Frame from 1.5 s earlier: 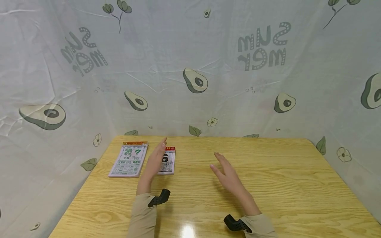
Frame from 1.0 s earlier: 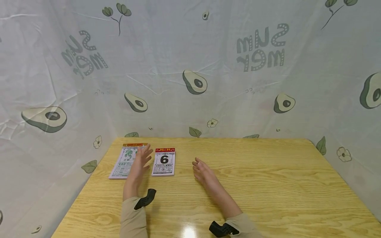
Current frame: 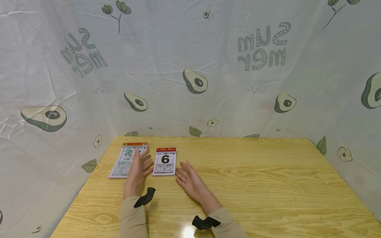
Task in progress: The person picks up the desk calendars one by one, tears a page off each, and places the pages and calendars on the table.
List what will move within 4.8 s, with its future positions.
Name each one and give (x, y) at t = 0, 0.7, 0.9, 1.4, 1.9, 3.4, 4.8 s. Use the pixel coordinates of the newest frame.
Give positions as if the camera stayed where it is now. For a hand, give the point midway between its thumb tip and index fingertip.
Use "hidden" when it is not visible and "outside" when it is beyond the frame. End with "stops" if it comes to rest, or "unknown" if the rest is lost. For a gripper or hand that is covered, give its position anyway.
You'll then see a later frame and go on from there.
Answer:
small tear-off calendar with red header: (165, 161) (165, 162) (165, 162) (165, 161) (165, 161) (176, 153) (192, 153)
calendar page with black number 6: (165, 163) (165, 163) (165, 163) (165, 162) (165, 162) (176, 155) (192, 155)
left hand: (147, 149) (148, 151) (148, 151) (155, 152) (159, 156) (170, 151) (186, 149)

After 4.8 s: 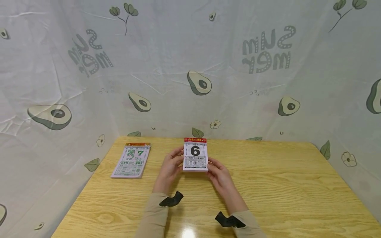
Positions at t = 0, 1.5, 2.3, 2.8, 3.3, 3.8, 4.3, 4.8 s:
small tear-off calendar with red header: (195, 155) (205, 159) (207, 160) (207, 160) (208, 161) stops
calendar page with black number 6: (195, 156) (205, 160) (207, 162) (207, 162) stops
left hand: (188, 151) (197, 154) (199, 155) (200, 155) stops
right hand: (210, 161) (221, 165) (227, 157) (217, 162) (208, 172) stops

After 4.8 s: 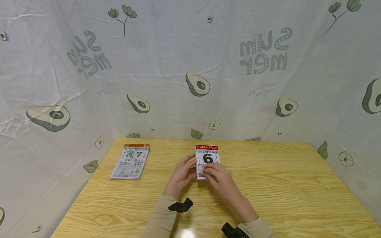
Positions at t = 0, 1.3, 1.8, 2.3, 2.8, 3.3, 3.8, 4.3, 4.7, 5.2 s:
small tear-off calendar with red header: (208, 162) (209, 162) (210, 162) (210, 163) (213, 167) stops
calendar page with black number 6: (208, 163) (209, 161) (210, 160) (211, 158) (216, 159) (219, 161) (221, 162) (223, 162) stops
left hand: (201, 156) (203, 156) (203, 155) (204, 156) (206, 159) stops
right hand: (207, 174) (211, 170) (213, 165) (218, 162) (225, 159) (230, 157) (232, 157) (236, 156) stops

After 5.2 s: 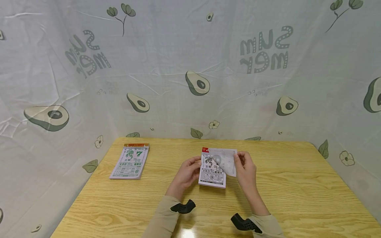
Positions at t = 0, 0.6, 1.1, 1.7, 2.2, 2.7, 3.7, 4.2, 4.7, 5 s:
small tear-off calendar with red header: (213, 168) (213, 168) (213, 168) (209, 164) (210, 165) (210, 165) (207, 163) (207, 163) (212, 164) (216, 166)
calendar page with black number 6: (224, 161) (225, 160) (226, 160) (231, 154) (232, 154) (233, 154) (243, 151) (246, 151) (257, 150) (265, 150)
right hand: (239, 154) (239, 155) (241, 155) (248, 152) (249, 152) (250, 152) (262, 150) (264, 150) (276, 150) (285, 150)

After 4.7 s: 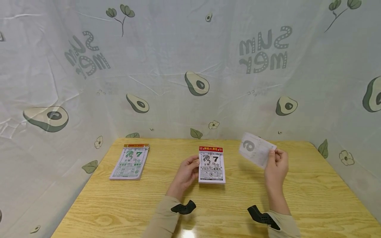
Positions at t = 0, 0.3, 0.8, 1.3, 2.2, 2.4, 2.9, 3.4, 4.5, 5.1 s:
small tear-off calendar with red header: (211, 165) (216, 166) (223, 168) (232, 171) (247, 168) (249, 167) (253, 165) (258, 167) (261, 169) (257, 167)
calendar page with black number 6: (257, 150) (264, 150) (277, 151) (288, 153) (307, 159) (312, 160) (317, 163) (318, 168) (297, 174) (284, 175)
left hand: (204, 158) (208, 159) (215, 162) (223, 163) (237, 160) (240, 160) (244, 158) (248, 160) (251, 161) (247, 159)
right hand: (276, 149) (284, 150) (297, 152) (308, 154) (330, 163) (333, 164) (339, 167) (340, 170) (313, 170) (295, 180)

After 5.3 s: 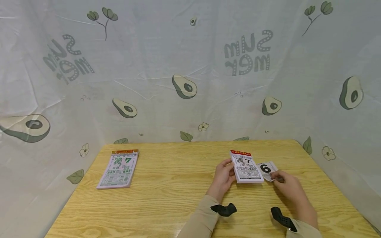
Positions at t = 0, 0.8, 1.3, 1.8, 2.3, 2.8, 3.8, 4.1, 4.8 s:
small tear-off calendar with red header: (246, 167) (249, 168) (253, 166) (256, 165) (261, 165) (265, 164) stops
calendar page with black number 6: (268, 171) (273, 168) (280, 168) (286, 167) (289, 165) (291, 166) (294, 166) stops
left hand: (237, 160) (242, 161) (249, 161) (245, 161) (247, 160) (248, 158) (243, 152) (235, 151) (209, 147)
right hand: (277, 180) (270, 176) (277, 175) (282, 174) (286, 172) unknown

